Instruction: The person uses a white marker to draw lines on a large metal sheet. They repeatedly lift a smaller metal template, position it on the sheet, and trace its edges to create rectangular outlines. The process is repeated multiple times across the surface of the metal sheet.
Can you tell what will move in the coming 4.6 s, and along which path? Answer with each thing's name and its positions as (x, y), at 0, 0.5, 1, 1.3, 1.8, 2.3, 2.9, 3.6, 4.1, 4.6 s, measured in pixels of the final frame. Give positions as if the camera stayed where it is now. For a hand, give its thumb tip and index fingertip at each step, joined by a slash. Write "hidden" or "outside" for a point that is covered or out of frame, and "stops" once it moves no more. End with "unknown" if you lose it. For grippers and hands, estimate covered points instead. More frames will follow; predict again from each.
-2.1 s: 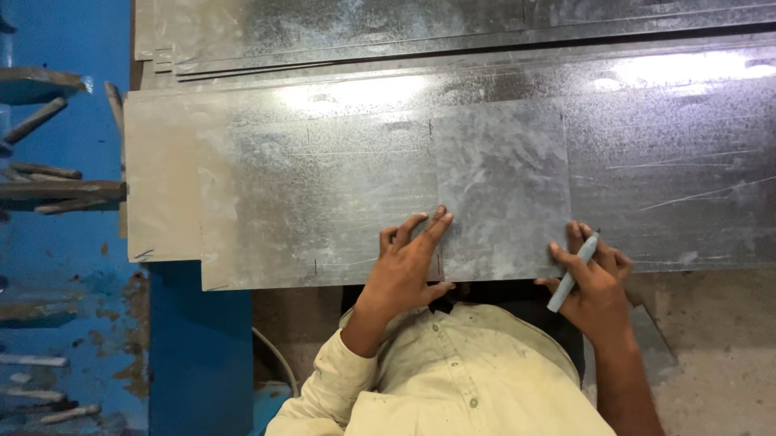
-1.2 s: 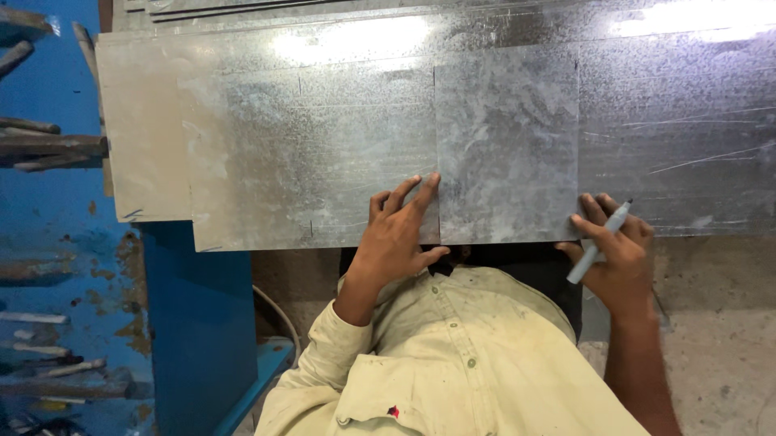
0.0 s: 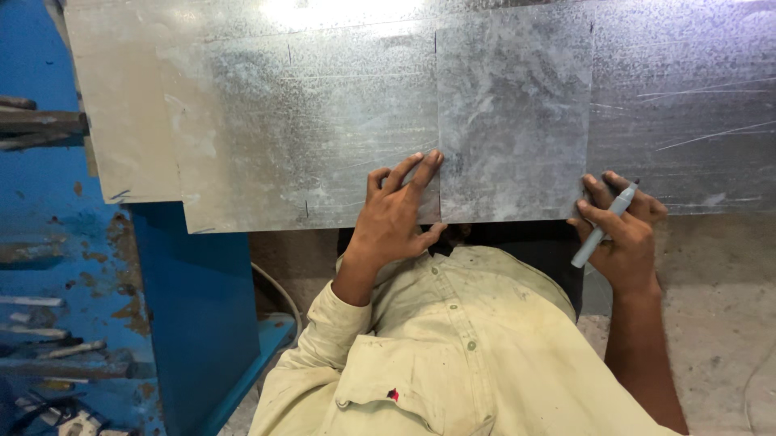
white marker pen: (604, 225) (605, 219) (601, 218) (618, 215) (639, 47) (635, 48) (632, 61) (618, 60) (652, 108) (632, 209)
left hand: (441, 227)/(432, 155) (437, 225)/(431, 152) (439, 219)/(432, 150) (442, 221)/(421, 139) (523, 191)/(546, 102) (506, 200)/(534, 111) (500, 218)/(527, 112) (516, 215)/(513, 135) (519, 213)/(518, 134) (522, 213)/(518, 136)
right hand: (566, 219)/(578, 208) (572, 218)/(580, 202) (574, 213)/(579, 203) (583, 207)/(591, 189) (618, 27)/(622, 14) (607, 32)/(614, 37) (608, 35)/(614, 43) (603, 39)/(605, 39) (625, 83)/(622, 87) (610, 184)/(616, 187)

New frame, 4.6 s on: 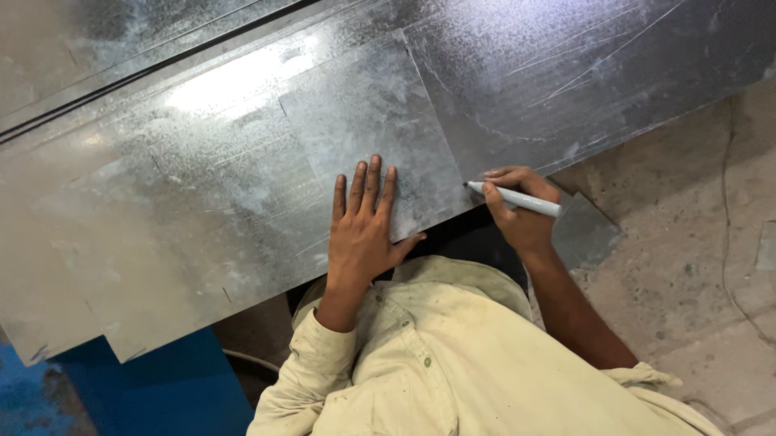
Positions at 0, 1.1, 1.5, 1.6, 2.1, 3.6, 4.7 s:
white marker pen: (514, 199) (508, 193) (514, 198) (512, 167) (462, 58) (508, 210) (451, 209)
small rectangular metal template: (376, 139) (377, 136) (377, 135) (378, 134) (381, 144) (293, 179) (325, 160)
long galvanized metal sheet: (406, 133) (406, 133) (406, 133) (406, 133) (406, 133) (350, 162) (317, 170)
left hand: (423, 234)/(389, 167) (417, 235)/(388, 167) (420, 235)/(389, 166) (420, 235)/(389, 166) (419, 237)/(390, 166) (174, 315)/(193, 316) (335, 214)/(275, 204)
right hand: (488, 182)/(494, 183) (482, 175)/(489, 176) (486, 175)/(489, 179) (487, 149)/(491, 150) (434, 44)/(440, 48) (494, 194)/(490, 187) (424, 243)/(421, 190)

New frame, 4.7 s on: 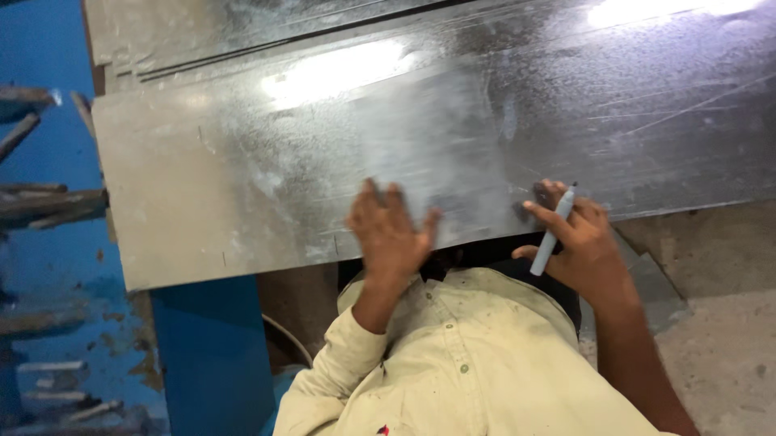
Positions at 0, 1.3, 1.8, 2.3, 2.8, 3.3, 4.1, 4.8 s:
white marker pen: (553, 230) (506, 225) (500, 227) (499, 231) (487, 232) (487, 238) (489, 239) (553, 233)
small rectangular metal template: (434, 160) (467, 146) (459, 143) stops
long galvanized metal sheet: (436, 163) (382, 161) (392, 165) (384, 161) stops
left hand: (439, 207)/(392, 184) (185, 269)/(180, 269) (204, 272)/(204, 273) (376, 242)/(350, 228) (405, 241)/(386, 201) (403, 240)/(380, 203) stops
right hand: (515, 257)/(529, 205) (495, 204)/(491, 199) (491, 199)/(486, 197) (463, 241)/(482, 207) (456, 236)/(471, 209) (458, 238)/(471, 214) (457, 238)/(472, 217) (520, 235)/(527, 208)

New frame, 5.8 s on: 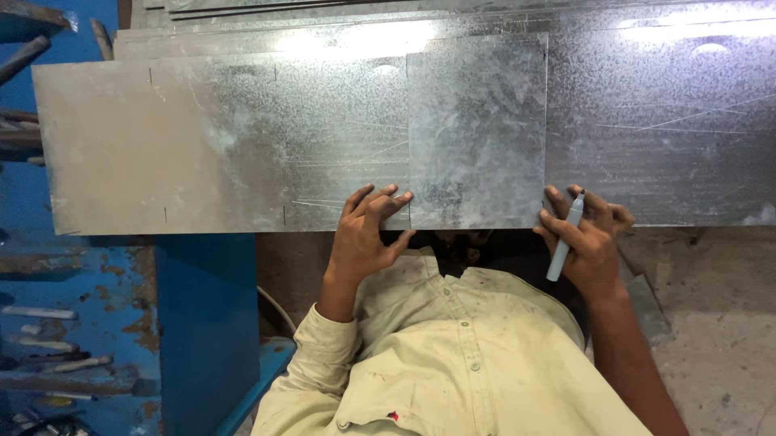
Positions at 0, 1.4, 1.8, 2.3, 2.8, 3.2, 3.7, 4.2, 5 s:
white marker pen: (565, 236) (574, 237) (613, 212) (624, 69) (596, 71) (583, 84) (598, 64) (586, 77) (584, 74)
left hand: (412, 228)/(397, 195) (414, 230)/(397, 199) (441, 222)/(423, 176) (536, 179)/(525, 111) (536, 224)/(538, 132) (525, 224)/(539, 137) (525, 223)/(537, 138) stops
right hand: (535, 229)/(542, 213) (540, 235)/(551, 216) (605, 202)/(584, 172) (599, 52)/(597, 55) (577, 53)/(584, 66) (571, 63)/(580, 75) (581, 62)/(582, 43) (573, 75)/(568, 62) (572, 71)/(571, 57)

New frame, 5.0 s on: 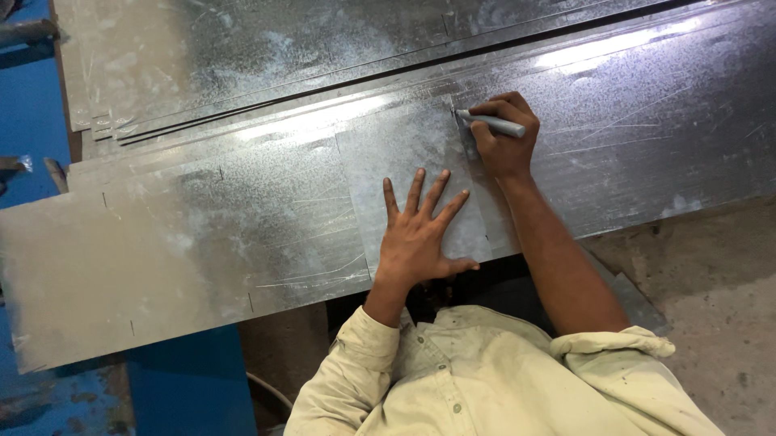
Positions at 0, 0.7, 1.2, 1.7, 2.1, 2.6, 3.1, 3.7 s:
white marker pen: (491, 122) (502, 132) (531, 261) (532, 271) (576, 245) (568, 215) (564, 220) (513, 241)
small rectangular metal template: (411, 191) (411, 189) (413, 186) (413, 187) (409, 183) (389, 188) stops
long galvanized metal sheet: (388, 203) (388, 203) (388, 203) (388, 203) (388, 203) (325, 190) (385, 203) (301, 214)
left hand: (478, 271)/(465, 190) (477, 266)/(465, 187) (479, 271)/(465, 190) (481, 269)/(466, 189) (477, 263)/(473, 211) (347, 286)/(355, 287) (348, 291)/(361, 289) (302, 288)/(321, 297)
right hand: (481, 122)/(475, 111) (490, 130)/(488, 119) (517, 255)/(517, 243) (521, 264)/(515, 252) (555, 234)/(561, 218) (547, 215)/(555, 205) (538, 231)/(541, 209) (493, 237)/(497, 226)

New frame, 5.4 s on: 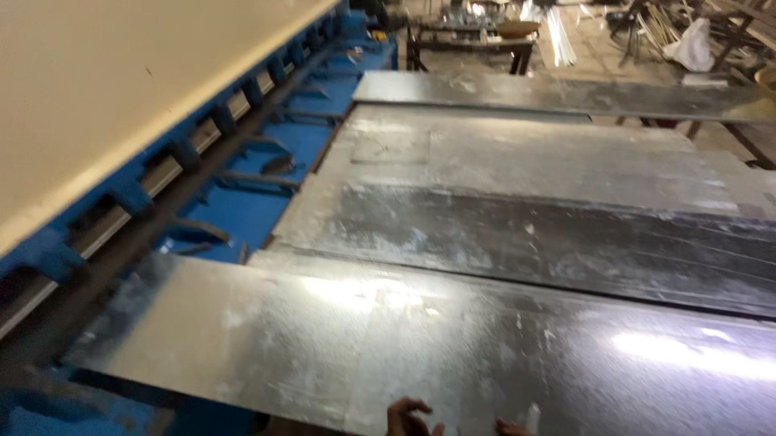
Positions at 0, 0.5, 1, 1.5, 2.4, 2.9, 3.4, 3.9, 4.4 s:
white marker pen: (532, 420) outside outside outside outside outside outside outside outside
small rectangular metal template: hidden (344, 366) (343, 361) (421, 373) (428, 371) (428, 370) (428, 368) stops
right hand: (485, 399)/(488, 388) outside/(441, 434) outside/(411, 425) outside outside outside outside stops

